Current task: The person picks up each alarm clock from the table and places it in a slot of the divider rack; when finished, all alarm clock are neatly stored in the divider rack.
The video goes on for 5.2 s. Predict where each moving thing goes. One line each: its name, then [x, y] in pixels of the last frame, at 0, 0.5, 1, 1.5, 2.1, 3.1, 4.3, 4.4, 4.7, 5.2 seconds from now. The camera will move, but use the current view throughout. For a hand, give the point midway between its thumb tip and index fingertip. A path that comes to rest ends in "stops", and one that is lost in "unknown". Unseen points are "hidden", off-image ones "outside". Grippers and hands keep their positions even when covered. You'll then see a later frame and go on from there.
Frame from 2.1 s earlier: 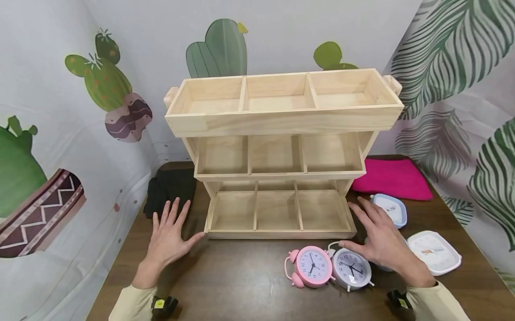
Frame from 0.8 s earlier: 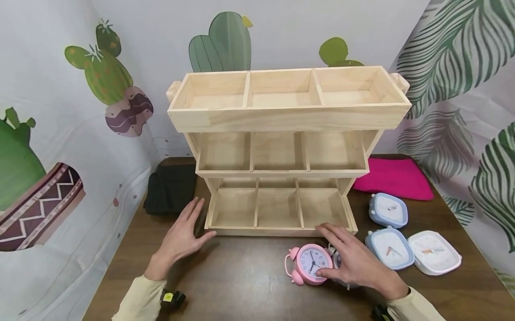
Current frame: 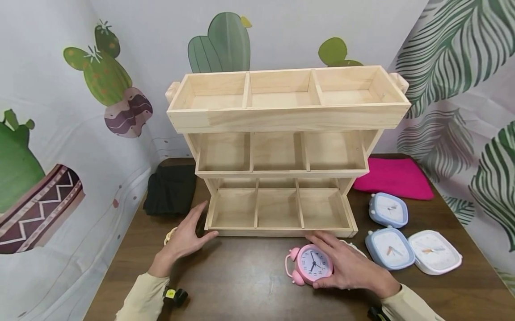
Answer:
pink twin-bell alarm clock: [313, 265] [312, 265] [312, 264] [312, 265] [313, 265] [318, 250] [327, 223] [327, 222] [328, 217] [328, 214]
right hand: [311, 262] [311, 265] [310, 266] [311, 265] [311, 264] [315, 252] [327, 223] [327, 222] [328, 217] [327, 215]

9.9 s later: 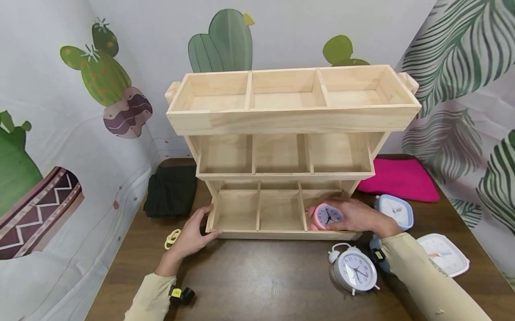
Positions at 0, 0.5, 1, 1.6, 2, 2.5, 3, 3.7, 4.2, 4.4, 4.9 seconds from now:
right hand: [324, 219] [325, 219] [326, 217] [333, 217] [338, 222] [342, 231] [347, 241] [353, 255] [351, 261] [350, 262] [349, 268]

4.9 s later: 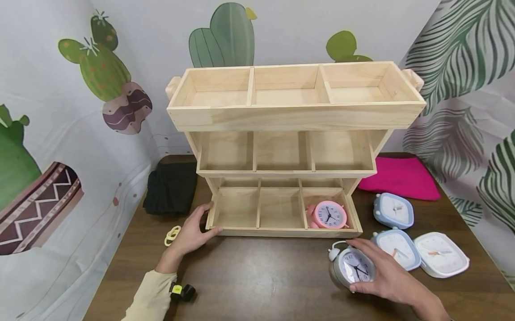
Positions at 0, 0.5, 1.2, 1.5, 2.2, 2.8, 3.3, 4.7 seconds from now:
white twin-bell alarm clock: [354, 268] [353, 269] [353, 268] [354, 267] [352, 267] [349, 265] [343, 257] [313, 225]
right hand: [349, 266] [348, 269] [347, 268] [347, 267] [345, 266] [342, 265] [336, 258] [307, 227]

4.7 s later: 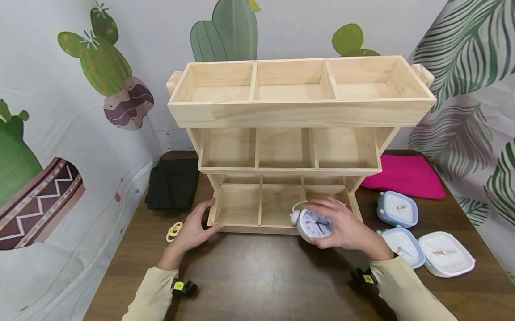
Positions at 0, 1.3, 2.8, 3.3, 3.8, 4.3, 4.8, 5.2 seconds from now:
white twin-bell alarm clock: [315, 224] [291, 208] [283, 208] stops
right hand: [310, 225] [286, 208] [278, 208] [277, 208] [278, 209] [280, 206] [291, 205] [305, 211]

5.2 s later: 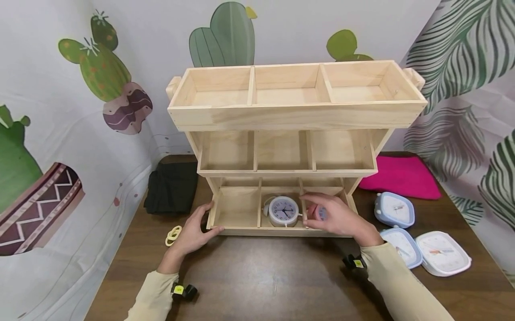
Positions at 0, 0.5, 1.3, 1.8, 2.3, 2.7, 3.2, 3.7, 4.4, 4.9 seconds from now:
light blue square alarm clock: [400, 248] [400, 248] [400, 248] [392, 245] [394, 247] [395, 247] [393, 248] [394, 250] [398, 247] [392, 241]
right hand: [303, 212] [326, 222] [369, 232] [383, 236] [394, 242] [397, 246] [395, 248] [397, 250] [400, 247] [393, 240]

